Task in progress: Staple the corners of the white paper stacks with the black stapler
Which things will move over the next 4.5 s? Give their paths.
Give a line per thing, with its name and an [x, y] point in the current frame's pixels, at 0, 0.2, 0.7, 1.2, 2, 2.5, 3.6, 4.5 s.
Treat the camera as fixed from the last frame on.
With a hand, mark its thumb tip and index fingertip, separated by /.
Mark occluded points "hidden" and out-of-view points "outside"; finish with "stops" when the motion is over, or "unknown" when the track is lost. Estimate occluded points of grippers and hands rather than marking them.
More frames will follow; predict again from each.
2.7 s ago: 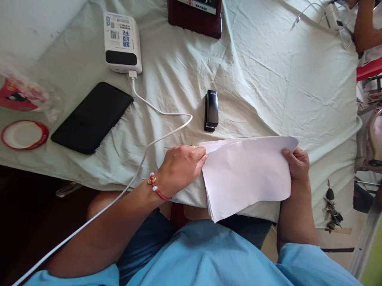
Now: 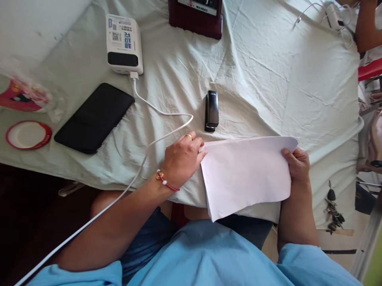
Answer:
white paper stack: [248, 175] [248, 175] [247, 175] [248, 174] [248, 175] [248, 173] [249, 172] [245, 162]
left hand: [202, 152]/[201, 148] [203, 151]/[200, 151] [200, 151]/[200, 155] [201, 150]/[202, 146] [201, 150]/[201, 150] [200, 148]/[204, 146] [209, 147]/[208, 149] [215, 135]/[206, 143]

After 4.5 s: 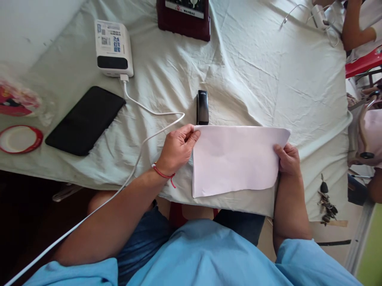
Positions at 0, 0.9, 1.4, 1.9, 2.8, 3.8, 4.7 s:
white paper stack: [238, 159] [247, 141] [244, 160] [240, 161] [238, 157] [237, 145] [245, 142]
right hand: [274, 146]/[272, 146] [286, 145]/[284, 146] [281, 150]/[276, 151] [270, 148]/[268, 151] [273, 148]/[270, 148] [272, 147]/[274, 147] [283, 141]/[281, 140]

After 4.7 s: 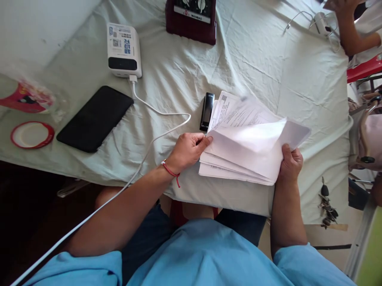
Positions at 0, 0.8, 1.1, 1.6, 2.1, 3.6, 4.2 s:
white paper stack: [248, 143] [250, 145] [250, 143] [252, 144] [252, 137] [250, 150] [249, 162]
left hand: [215, 139]/[200, 151] [217, 153]/[205, 154] [222, 144]/[200, 153] [224, 156]/[208, 157] [221, 146]/[200, 157] [218, 139]/[206, 151] [217, 134]/[203, 148]
right hand: [285, 143]/[283, 142] [288, 142]/[285, 142] [288, 142]/[286, 143] [288, 142]/[287, 142] [289, 142]/[286, 143] [290, 147]/[288, 151] [281, 152]/[279, 152]

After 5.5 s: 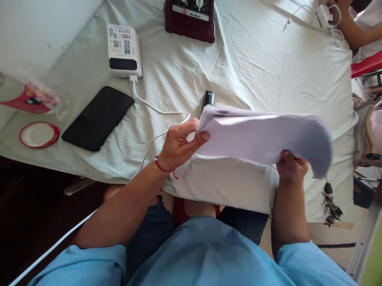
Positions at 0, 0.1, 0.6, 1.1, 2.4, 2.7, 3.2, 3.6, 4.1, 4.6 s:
white paper stack: [260, 137] [275, 143] [248, 168] [247, 137] [239, 163] [240, 163] [243, 161] [242, 156] [241, 156] [238, 157]
left hand: [211, 134]/[209, 137] [215, 142]/[212, 134] [217, 147]/[218, 140] unknown
right hand: [280, 150]/[286, 145] [287, 151]/[290, 147] [280, 157]/[279, 153] [270, 151]/[274, 147] [267, 150]/[264, 153] [268, 149]/[262, 152] [274, 146]/[270, 145] [279, 144]/[275, 144] [272, 144]/[270, 145] [270, 144]/[277, 133]

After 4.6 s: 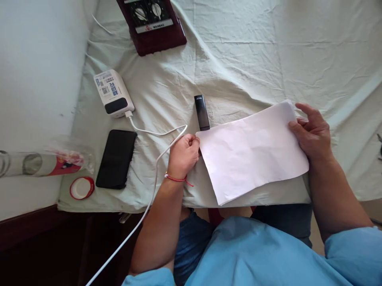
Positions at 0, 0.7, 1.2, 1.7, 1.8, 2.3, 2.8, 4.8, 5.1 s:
left hand: [199, 138]/[200, 145] [200, 132]/[200, 137] [197, 136]/[202, 122] [197, 138]/[198, 120] [197, 138]/[195, 122] [212, 180]/[218, 176] [95, 225]/[95, 217] [217, 215]/[227, 227] [225, 150]/[236, 154]
right hand: [286, 123]/[292, 107] [287, 123]/[283, 120] [287, 122]/[282, 120] [283, 128]/[280, 125] stops

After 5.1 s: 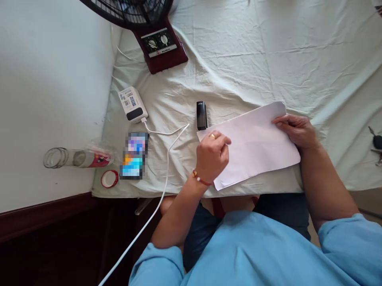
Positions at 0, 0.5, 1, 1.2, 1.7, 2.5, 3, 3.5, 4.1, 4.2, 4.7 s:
white paper stack: [251, 145] [254, 144] [251, 143] [252, 142] [250, 140] [251, 145] [250, 148] [251, 149] [251, 149] [251, 149] [253, 153]
left hand: [219, 145]/[229, 148] [205, 136]/[200, 135] [206, 136]/[202, 141] [208, 135]/[203, 141] [204, 131]/[199, 147] [199, 131]/[201, 141] [198, 132]/[199, 139] [195, 131]/[200, 137] [200, 139]/[198, 135] [201, 134]/[200, 135] [201, 145]/[200, 149]
right hand: [274, 125]/[273, 124] [281, 123]/[284, 122] [278, 123]/[278, 122] [280, 122]/[281, 120] [280, 122]/[280, 119] [278, 125]/[276, 124] [277, 127]/[276, 126] stops

